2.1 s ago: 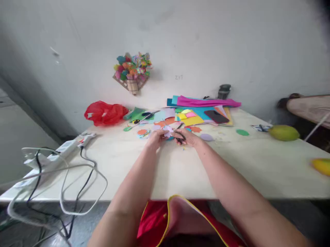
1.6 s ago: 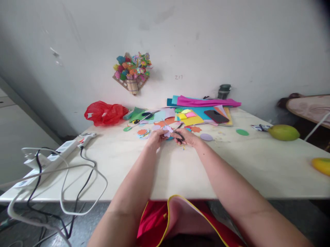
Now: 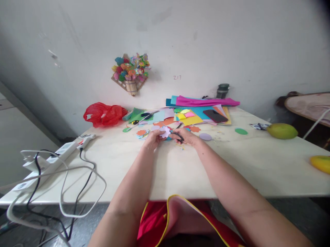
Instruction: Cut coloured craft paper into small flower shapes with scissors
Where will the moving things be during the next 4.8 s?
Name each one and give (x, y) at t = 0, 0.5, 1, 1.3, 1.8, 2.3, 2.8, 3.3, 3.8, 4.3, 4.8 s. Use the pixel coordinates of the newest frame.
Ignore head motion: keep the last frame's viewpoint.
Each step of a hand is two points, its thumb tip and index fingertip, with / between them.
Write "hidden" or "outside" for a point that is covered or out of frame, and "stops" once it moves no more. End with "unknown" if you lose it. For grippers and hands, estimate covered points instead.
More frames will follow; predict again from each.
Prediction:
black-handled scissors: (176, 135) (176, 135) (177, 134) (178, 130) (177, 129) (175, 128) (176, 132) (176, 135) stops
lilac paper flower: (165, 132) (164, 132) (165, 132) (167, 135) (170, 139) (167, 132) (163, 128) stops
left hand: (165, 132)/(163, 130) (164, 132)/(162, 130) (165, 132)/(161, 133) (167, 134)/(164, 135) (171, 139)/(169, 139) (168, 134)/(166, 134) (163, 130)/(161, 129) stops
right hand: (166, 138)/(174, 138) (166, 138)/(173, 138) (167, 137)/(172, 137) (169, 134)/(173, 131) (172, 134)/(172, 129) (170, 133)/(172, 129) (169, 132)/(174, 135) (167, 135)/(173, 137) stops

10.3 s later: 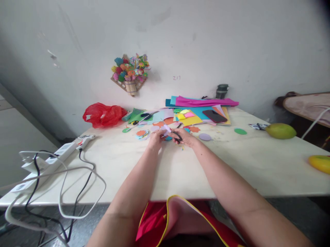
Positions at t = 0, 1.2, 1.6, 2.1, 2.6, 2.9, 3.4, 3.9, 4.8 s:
lilac paper flower: (166, 130) (166, 130) (166, 129) (166, 129) (166, 129) (166, 129) (165, 129) (164, 130) (168, 136)
left hand: (166, 130)/(163, 130) (166, 130)/(164, 131) (165, 130)/(163, 131) (166, 130)/(163, 131) (166, 130)/(164, 131) (166, 130)/(164, 131) (164, 130)/(162, 131) (163, 131)/(159, 132) (169, 137)/(167, 137)
right hand: (166, 135)/(171, 137) (165, 135)/(171, 137) (165, 135)/(171, 137) (165, 135)/(170, 136) (164, 134)/(169, 135) (164, 135)/(170, 136) (164, 136)/(169, 136) (164, 137)/(171, 137) (170, 134)/(172, 128)

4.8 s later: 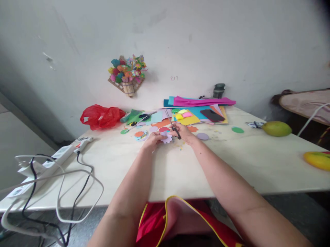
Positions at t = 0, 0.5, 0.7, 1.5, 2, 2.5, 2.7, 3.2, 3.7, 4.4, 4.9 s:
black-handled scissors: (175, 130) (175, 129) (174, 129) (175, 134) (175, 134) stops
lilac paper flower: (167, 137) (165, 133) (163, 132) (160, 129) stops
left hand: (167, 138)/(165, 137) (166, 134)/(163, 135) (164, 133)/(161, 134) (162, 131)/(159, 131) (162, 131)/(159, 131) stops
right hand: (168, 134)/(170, 128) (167, 133)/(170, 128) (167, 133)/(170, 131) (167, 137)/(172, 138) (166, 137)/(172, 138) (167, 138)/(173, 139) (167, 139)/(172, 139) stops

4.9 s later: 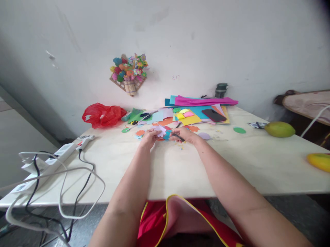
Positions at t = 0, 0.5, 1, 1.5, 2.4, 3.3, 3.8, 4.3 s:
lilac paper flower: (161, 131) (161, 131) (162, 131) (164, 130) (162, 133) (166, 129) stops
left hand: (161, 132)/(160, 131) (162, 131)/(161, 131) (163, 132)/(161, 130) (164, 131)/(162, 129) (167, 130)/(162, 133) (165, 128)/(167, 130) (166, 128)/(168, 131) (166, 129)/(170, 131)
right hand: (168, 141)/(170, 138) (168, 140)/(171, 138) (168, 139)/(170, 137) (166, 138)/(169, 136) (173, 136)/(176, 133) (175, 130)/(175, 132) (170, 129)/(170, 131) (170, 131)/(170, 133)

